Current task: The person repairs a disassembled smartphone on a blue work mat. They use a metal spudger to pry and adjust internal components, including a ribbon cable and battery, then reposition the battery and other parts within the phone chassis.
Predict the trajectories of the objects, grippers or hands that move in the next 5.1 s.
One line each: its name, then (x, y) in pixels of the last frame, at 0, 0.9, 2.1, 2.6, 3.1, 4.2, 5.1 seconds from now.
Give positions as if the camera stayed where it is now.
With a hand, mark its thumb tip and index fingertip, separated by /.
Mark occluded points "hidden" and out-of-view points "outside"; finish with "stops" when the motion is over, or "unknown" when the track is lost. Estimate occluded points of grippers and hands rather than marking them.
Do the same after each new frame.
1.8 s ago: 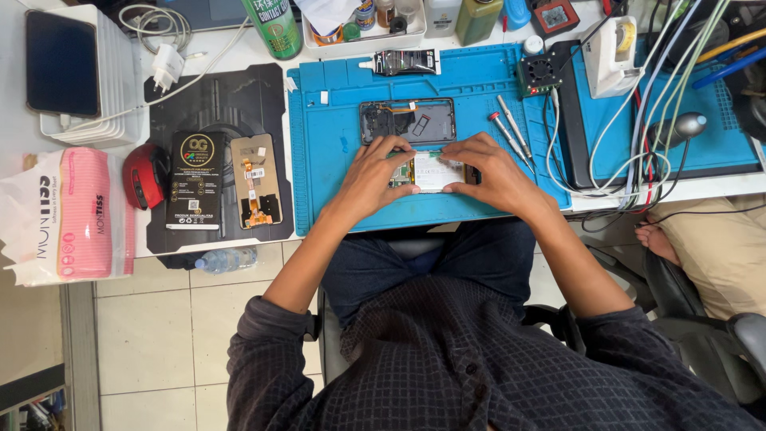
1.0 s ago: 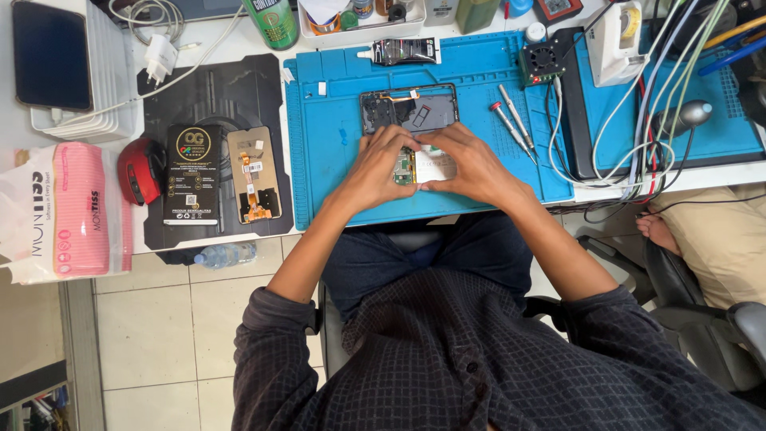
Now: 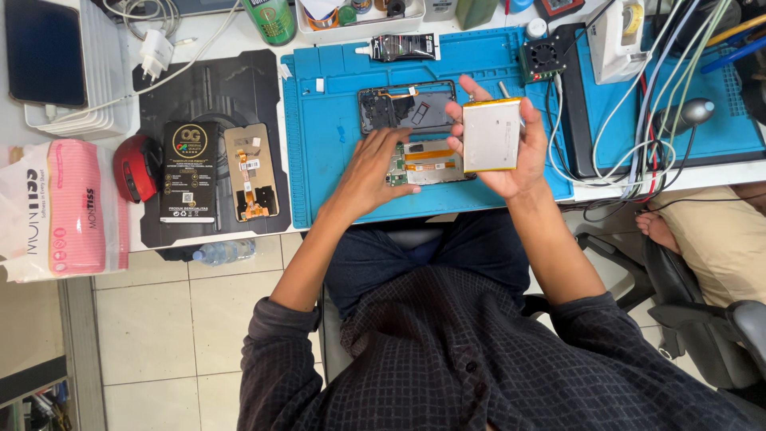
white phone battery: (491, 135) (486, 130) (464, 134) (437, 152) (430, 159) (432, 158) (436, 158)
left hand: (418, 193)/(411, 131) (424, 98)/(422, 98) (404, 105)/(407, 109) (402, 103)/(397, 105) (412, 178)/(405, 121) (412, 188)/(397, 110) (416, 184)/(400, 148)
right hand: (531, 99)/(464, 85) (504, 113)/(492, 68) (441, 157)/(467, 79) (424, 183)/(419, 108) (418, 193)/(413, 121) (454, 183)/(450, 142) (434, 181)/(438, 157)

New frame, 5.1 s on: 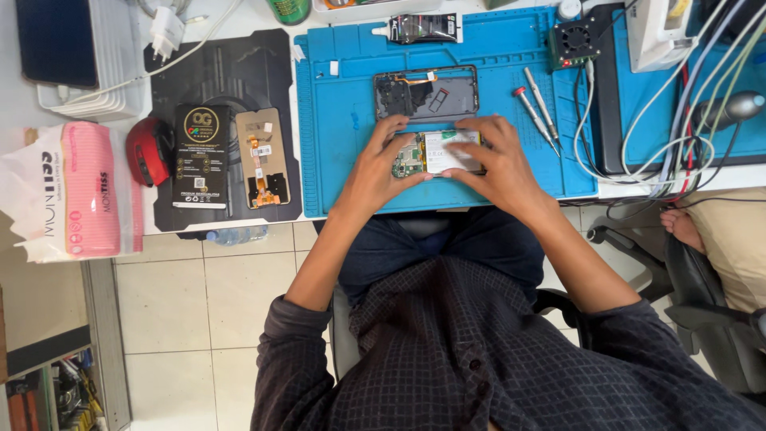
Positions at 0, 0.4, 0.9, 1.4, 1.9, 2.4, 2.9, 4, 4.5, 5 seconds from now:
left hand: (429, 177)/(413, 139) (429, 178)/(425, 158) (429, 178)/(428, 161) (411, 166)/(403, 134) (421, 183)/(412, 142) (418, 181)/(412, 147) (422, 181)/(411, 146) (420, 192)/(415, 143) (423, 184)/(412, 146) (422, 181)/(417, 149)
right hand: (448, 175)/(453, 150) (441, 173)/(447, 153) (439, 176)/(452, 121) (430, 181)/(424, 133) (427, 182)/(418, 144) (429, 181)/(420, 146) (431, 181)/(421, 146) (434, 190)/(423, 144) (432, 192)/(433, 130) (431, 193)/(432, 131)

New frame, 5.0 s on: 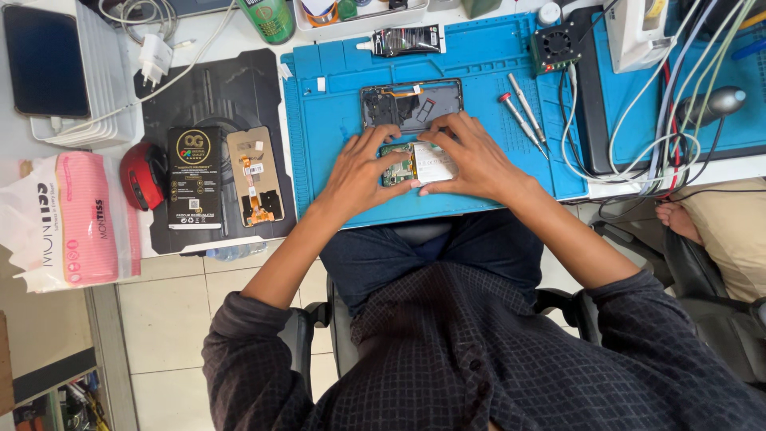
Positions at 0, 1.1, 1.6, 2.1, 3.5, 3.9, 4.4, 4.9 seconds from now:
left hand: (415, 188)/(408, 157) (409, 192)/(406, 171) (407, 183)/(406, 166) (409, 184)/(404, 163) (410, 181)/(405, 135) (412, 190)/(407, 145) (426, 182)/(422, 139) (439, 186)/(431, 140)
right hand: (424, 199)/(423, 138) (454, 79)/(450, 71) (430, 91)/(407, 86) (424, 92)/(413, 91) (683, 33)/(687, 33) (680, 35)/(675, 31) (668, 34)/(662, 38) (677, 49)/(662, 55)

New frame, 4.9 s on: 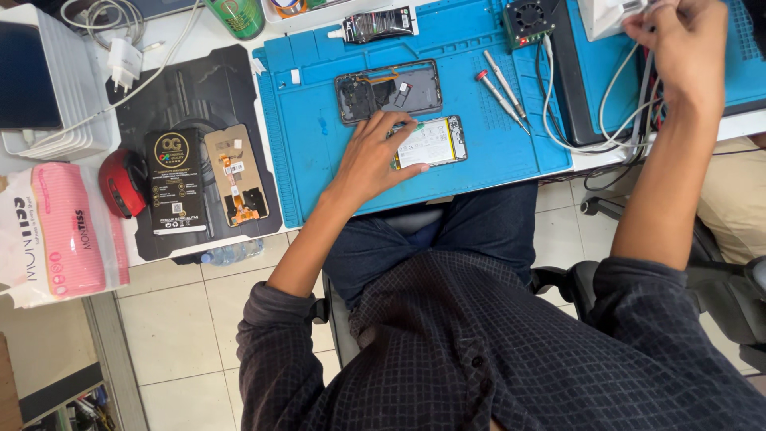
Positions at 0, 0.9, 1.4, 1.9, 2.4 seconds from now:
piece of clear tape: hidden (643, 9) (643, 15) (549, 49) (405, 116)
left hand: (426, 173)/(415, 126) (427, 172)/(415, 126) (426, 174)/(416, 129) (416, 152)/(408, 106) (400, 144)/(389, 111)
right hand: (664, 9)/(649, 18) (651, 19)/(659, 33) (633, 27)/(643, 39) (551, 65)/(558, 63) (419, 115)/(422, 123)

